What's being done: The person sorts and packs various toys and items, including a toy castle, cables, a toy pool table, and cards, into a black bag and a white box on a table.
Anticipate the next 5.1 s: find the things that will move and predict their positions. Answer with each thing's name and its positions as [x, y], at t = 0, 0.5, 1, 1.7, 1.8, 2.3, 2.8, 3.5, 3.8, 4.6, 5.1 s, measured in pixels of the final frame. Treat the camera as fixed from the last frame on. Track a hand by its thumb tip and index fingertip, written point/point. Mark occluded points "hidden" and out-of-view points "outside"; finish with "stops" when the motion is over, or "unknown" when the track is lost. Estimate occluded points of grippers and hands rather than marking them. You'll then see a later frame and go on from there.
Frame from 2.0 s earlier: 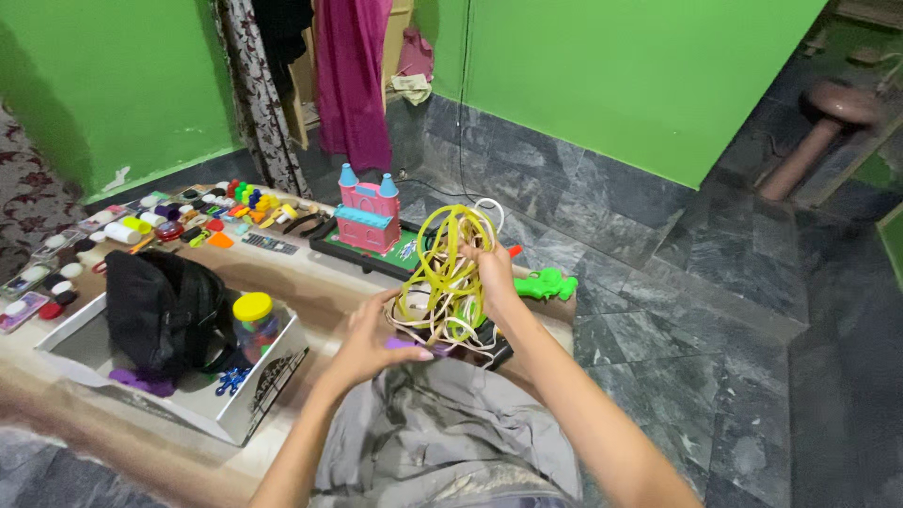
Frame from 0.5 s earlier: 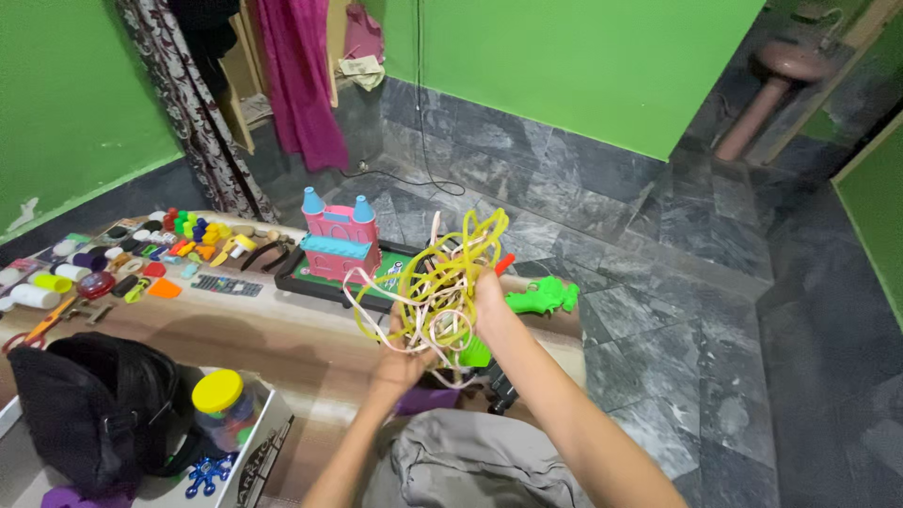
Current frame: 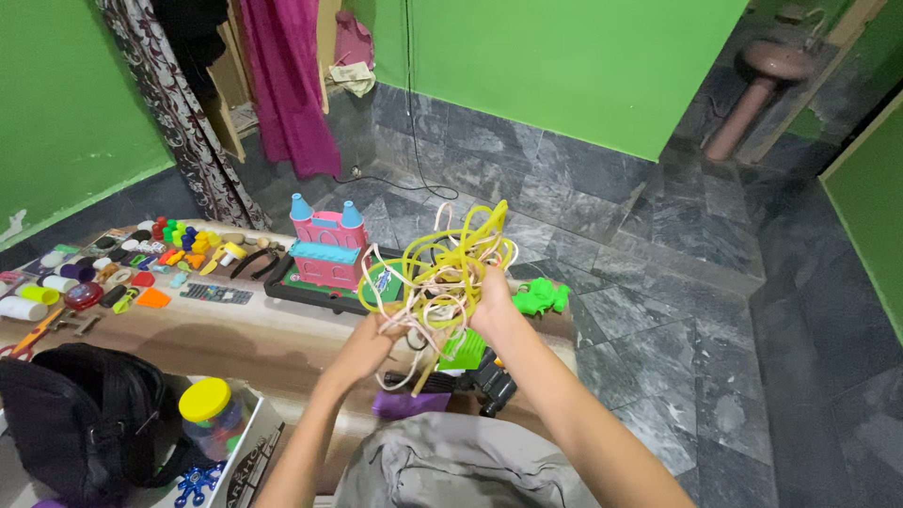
tangled yellow and white cables: [437, 289] [431, 294] [406, 319] [221, 377] [191, 390] [182, 444] [191, 488] [187, 489] [192, 499] outside [170, 507]
left hand: [404, 326]/[403, 327] [387, 316]/[402, 309] [348, 342]/[354, 335] [128, 447]/[130, 452] [81, 455]/[82, 455] [96, 450]/[123, 444] [93, 507]/[82, 449] outside outside outside/[224, 445] [427, 395]/[408, 355]
right hand: [471, 258]/[453, 257] [466, 276]/[451, 268] [443, 316]/[423, 309] [230, 375]/[236, 362] [193, 388]/[204, 374] [187, 448]/[177, 412] [199, 480]/[164, 460] outside/[186, 465] outside [278, 424]/[269, 420] [453, 356]/[444, 353]

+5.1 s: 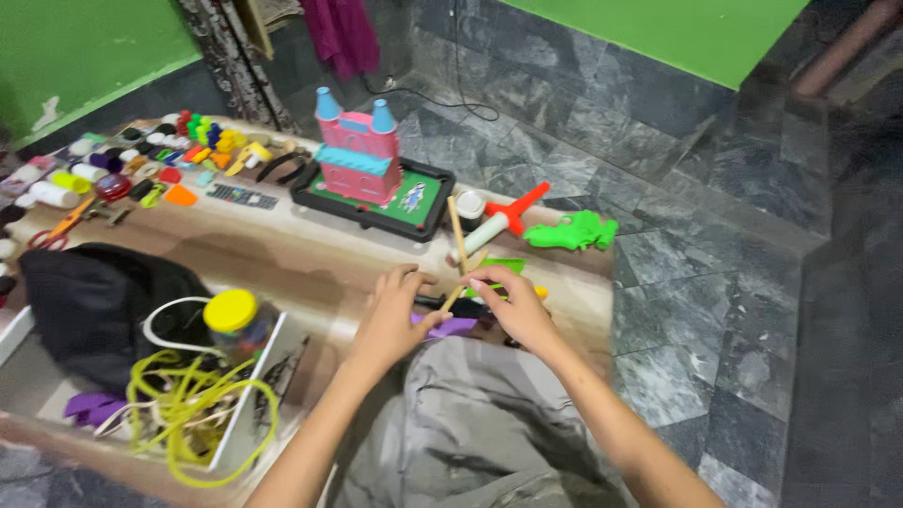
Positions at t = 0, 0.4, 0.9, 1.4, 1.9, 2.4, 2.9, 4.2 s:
green wide-tooth comb: [499, 271] [499, 271] [499, 271] [488, 301] [476, 333] [481, 346] [492, 299] [492, 299]
wooden stick: [457, 234] [457, 234] [467, 229] [465, 240] [458, 293] [456, 319] [423, 297] [423, 297]
wooden stick: [453, 296] [453, 296] [453, 296] [482, 262] [468, 285] [467, 313] [475, 270] [475, 270]
toy sword with red hilt: [499, 222] [499, 222] [499, 222] [499, 222] [499, 222] [499, 222] [503, 224] [520, 235]
green toy gun: [573, 231] [573, 231] [573, 231] [573, 231] [573, 231] [573, 231] [579, 230] [563, 251]
left hand: [445, 321]/[428, 278] [513, 279]/[492, 241] [480, 252]/[452, 244] [460, 271]/[450, 263] [448, 311]/[438, 312] [458, 329]/[434, 316] [469, 267]/[456, 257] [478, 265]/[470, 247]
right hand: [476, 284]/[467, 280] [539, 264]/[539, 249] [550, 256]/[555, 229] [480, 300]/[477, 281] [473, 325]/[468, 304] [496, 310]/[489, 303] [550, 249]/[548, 234] [567, 274]/[543, 254]

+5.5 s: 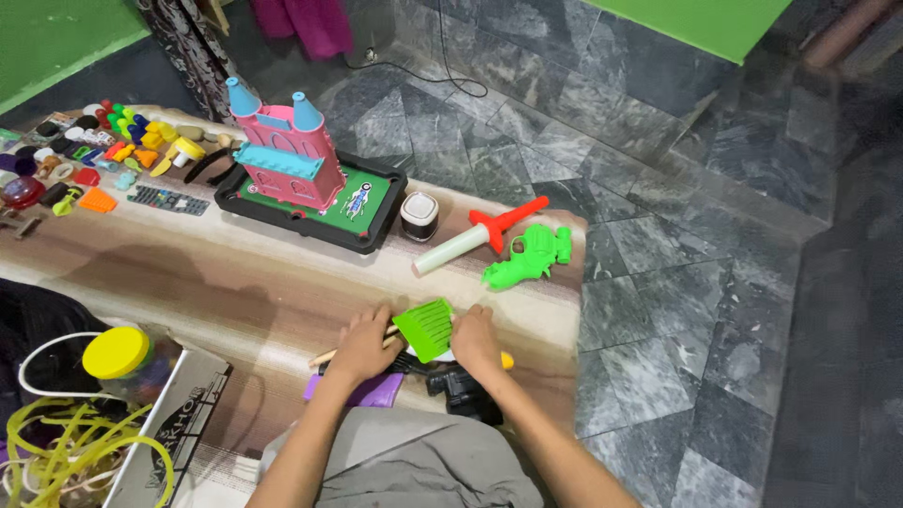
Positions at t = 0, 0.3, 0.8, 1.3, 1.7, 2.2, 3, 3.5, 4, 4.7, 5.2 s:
green wide-tooth comb: [426, 329] [424, 331] [530, 319] [538, 315] [534, 316] [541, 320] stops
wooden stick: [332, 354] [339, 350] [339, 350] [328, 354] [377, 339] [391, 283] [389, 268] [397, 260] [394, 260] [394, 274] [392, 279]
wooden stick: [388, 336] [397, 337] [414, 339] [406, 337] [402, 332] [401, 300] [401, 293] [401, 278] [403, 268] [401, 275] [397, 279]
left hand: [402, 343]/[391, 312] [416, 366]/[412, 334] [422, 365]/[410, 345] [400, 357]/[392, 345] [393, 339]/[391, 330] [402, 278]/[414, 275] [386, 280]/[383, 282] [396, 267]/[393, 262] [394, 266]/[387, 260] [389, 286]/[392, 269] [383, 291]/[387, 275]
right hand: [458, 318]/[470, 316] [461, 328]/[470, 334] [574, 323]/[578, 329] [575, 323]/[586, 328] [549, 325]/[563, 315] [439, 318]/[440, 301] [400, 299]/[407, 297] [402, 289]/[408, 286] [402, 290]/[408, 286] [400, 290]/[406, 278] [395, 296]/[403, 281]

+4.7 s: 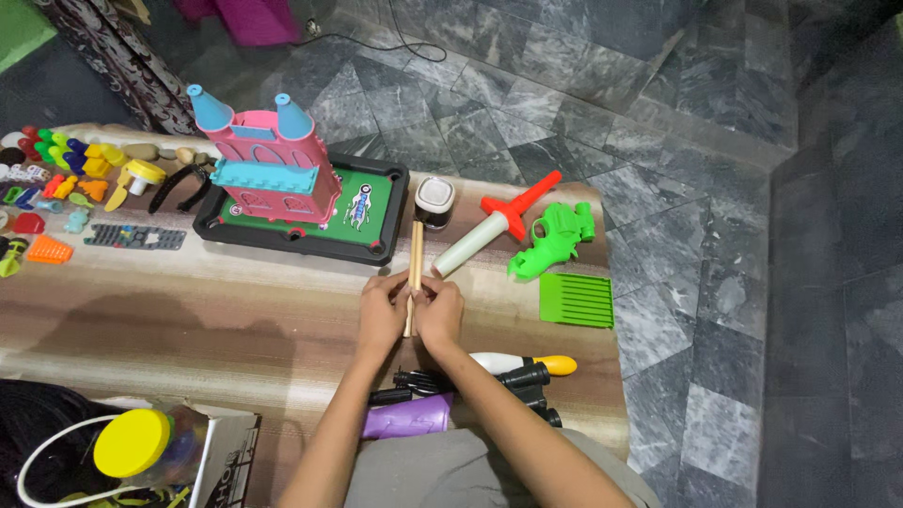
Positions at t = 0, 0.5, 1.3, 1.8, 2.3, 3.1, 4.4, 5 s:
black binoculars: [526, 391] [526, 391] [526, 391] [524, 393] [526, 360] [498, 310] [499, 295] [493, 295]
left hand: [407, 288]/[408, 269] [401, 294]/[402, 276] [425, 343]/[419, 331] [493, 397]/[485, 377] [491, 365]/[480, 355] [476, 323]/[456, 304] [481, 310]/[463, 292] [460, 336]/[444, 321]
right hand: [419, 291]/[422, 276] [416, 298]/[421, 280] [485, 344]/[486, 332] [520, 399]/[515, 364] [535, 355]/[534, 331] [526, 308]/[538, 292] [549, 274]/[544, 256] [526, 394]/[524, 362]

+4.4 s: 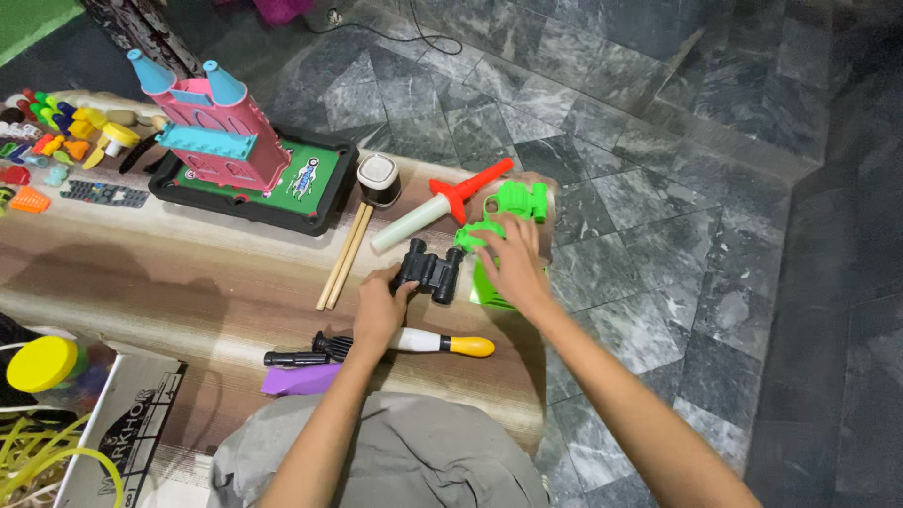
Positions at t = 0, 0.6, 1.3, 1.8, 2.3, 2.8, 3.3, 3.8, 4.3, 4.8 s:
white and yellow toy bowling pin: [437, 341] [426, 340] [409, 309] [296, 274] [280, 247] [281, 240] [271, 240] [264, 243] stops
black ribbed hair clip: [337, 346] [337, 346] [337, 346] [337, 346] [337, 346] [337, 346] [337, 346] [325, 339] [324, 334] [339, 321]
left hand: [412, 283]/[397, 264] [383, 305]/[371, 289] [337, 304]/[335, 292] [251, 276]/[260, 273] [241, 241]/[238, 237] [249, 232]/[232, 227] [242, 239]/[218, 231] [260, 314]/[261, 304] [266, 353]/[264, 338] [304, 316]/[300, 310]
right hand: [476, 251]/[475, 233] [434, 364]/[438, 334] [430, 325]/[429, 307] [303, 283]/[304, 268] [309, 266]/[302, 243] [307, 256]/[325, 233] [309, 267]/[317, 241] [317, 339]/[319, 320] [318, 348]/[321, 327] [341, 337]/[347, 307]

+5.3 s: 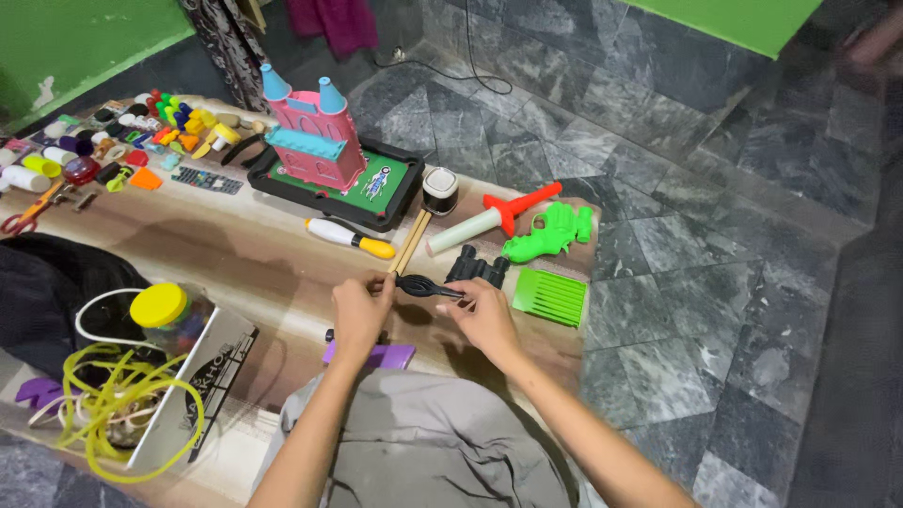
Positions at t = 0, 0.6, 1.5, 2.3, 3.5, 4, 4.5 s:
slim black tube: [334, 336] [334, 336] [334, 336] [340, 331] [396, 317] [469, 328] [462, 327]
purple plastic packet: [378, 356] [378, 356] [378, 356] [352, 351] [512, 335] [526, 336] [524, 331]
left hand: [393, 275]/[388, 276] [401, 285]/[398, 286] [382, 293]/[382, 286] [320, 345]/[322, 321] [370, 319]/[380, 300] [437, 333]/[442, 316] [429, 331]/[435, 314]
right hand: [443, 308]/[449, 288] [450, 309]/[458, 301] [446, 308]/[453, 302] [364, 367]/[370, 337] [520, 340]/[525, 321] [537, 340]/[543, 320] [522, 349]/[529, 320]

